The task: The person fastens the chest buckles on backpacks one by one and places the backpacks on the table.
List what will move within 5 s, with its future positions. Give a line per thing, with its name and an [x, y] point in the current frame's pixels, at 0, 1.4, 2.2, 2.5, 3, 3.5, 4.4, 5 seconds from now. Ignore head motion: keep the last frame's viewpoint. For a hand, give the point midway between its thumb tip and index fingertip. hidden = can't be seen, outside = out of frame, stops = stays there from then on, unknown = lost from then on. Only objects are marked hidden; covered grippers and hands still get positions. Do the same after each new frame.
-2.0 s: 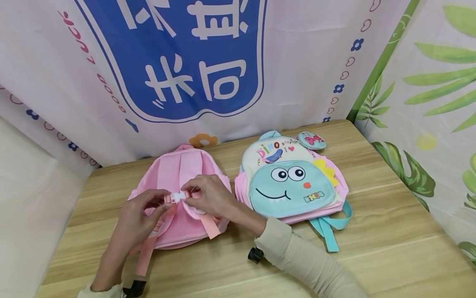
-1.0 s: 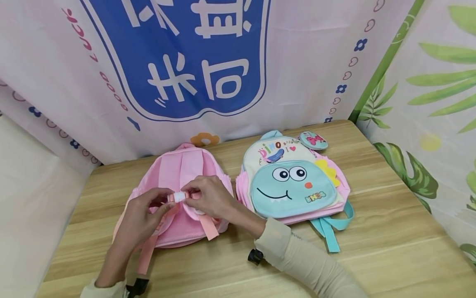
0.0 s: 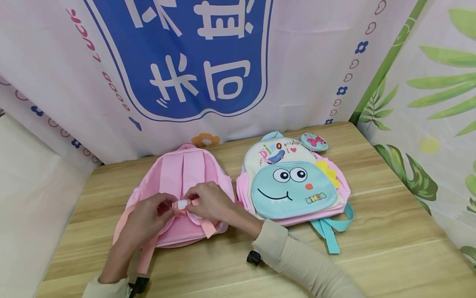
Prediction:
left hand: [171, 206] [213, 180] [251, 173] [253, 174] [247, 177] [247, 188] [247, 183] [240, 169]
right hand: [180, 203] [244, 174] [305, 160] [313, 163] [313, 167] [313, 172] [311, 173] [307, 173]

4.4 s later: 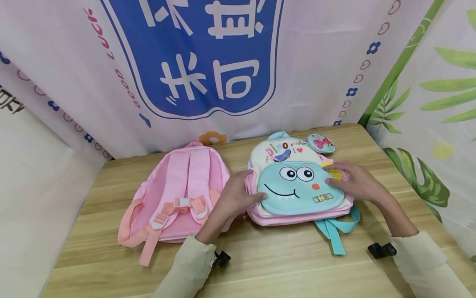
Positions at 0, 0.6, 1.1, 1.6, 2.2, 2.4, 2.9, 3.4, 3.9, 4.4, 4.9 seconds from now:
dinosaur backpack with teal straps: [298, 180] [294, 176] [290, 174] [282, 171] [268, 167] [266, 165] [259, 163] [258, 160] [262, 160] [273, 160] [281, 160]
left hand: [253, 182] [246, 168] [244, 162] [238, 156] [233, 142] [234, 138] [234, 132] [243, 128] [254, 126] [270, 130] [281, 129]
right hand: [318, 175] [314, 174] [308, 174] [298, 174] [286, 175] [283, 176] [275, 175] [269, 175] [273, 170] [290, 144] [304, 129]

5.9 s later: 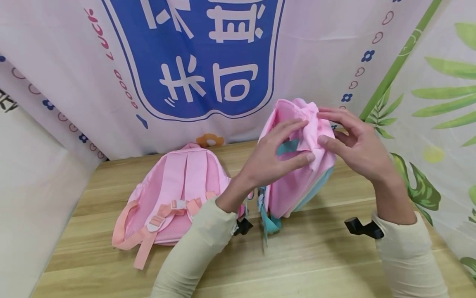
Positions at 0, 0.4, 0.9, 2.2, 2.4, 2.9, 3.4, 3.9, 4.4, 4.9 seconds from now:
dinosaur backpack with teal straps: [295, 160] [301, 159] [308, 160] [314, 165] [313, 167] [312, 170] [311, 174] [305, 177] [297, 180] [290, 183]
left hand: [304, 138] [306, 145] [282, 145] [263, 178] [263, 181] [265, 187] [266, 192] [263, 195] [257, 198] [253, 202]
right hand: [311, 129] [322, 133] [337, 134] [351, 141] [352, 145] [350, 152] [347, 157] [341, 164] [331, 169] [322, 174]

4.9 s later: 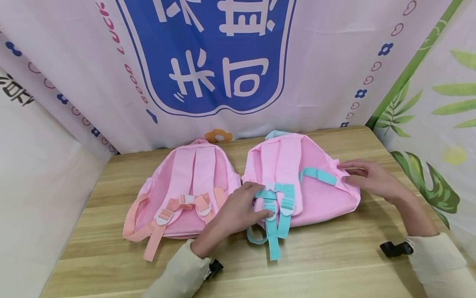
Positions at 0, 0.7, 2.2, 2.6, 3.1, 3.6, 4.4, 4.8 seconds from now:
left hand: [261, 199] [259, 201] [247, 185] [249, 185] [250, 186] [262, 188] [290, 196] [286, 200]
right hand: [333, 172] [327, 177] [265, 187] [265, 191] [268, 191] [288, 189] [317, 184] [315, 187]

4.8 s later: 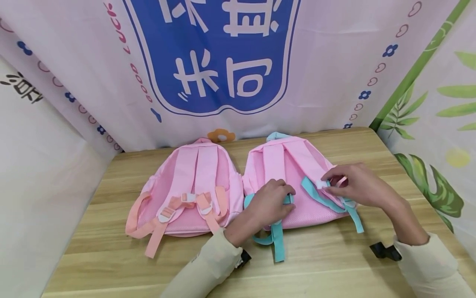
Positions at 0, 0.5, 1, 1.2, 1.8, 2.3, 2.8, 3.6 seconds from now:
left hand: [288, 200] [286, 200] [284, 197] [285, 194] [289, 189] [290, 189] [289, 188] [290, 192]
right hand: [317, 188] [315, 191] [313, 191] [311, 191] [306, 190] [303, 190] [299, 189] [298, 194]

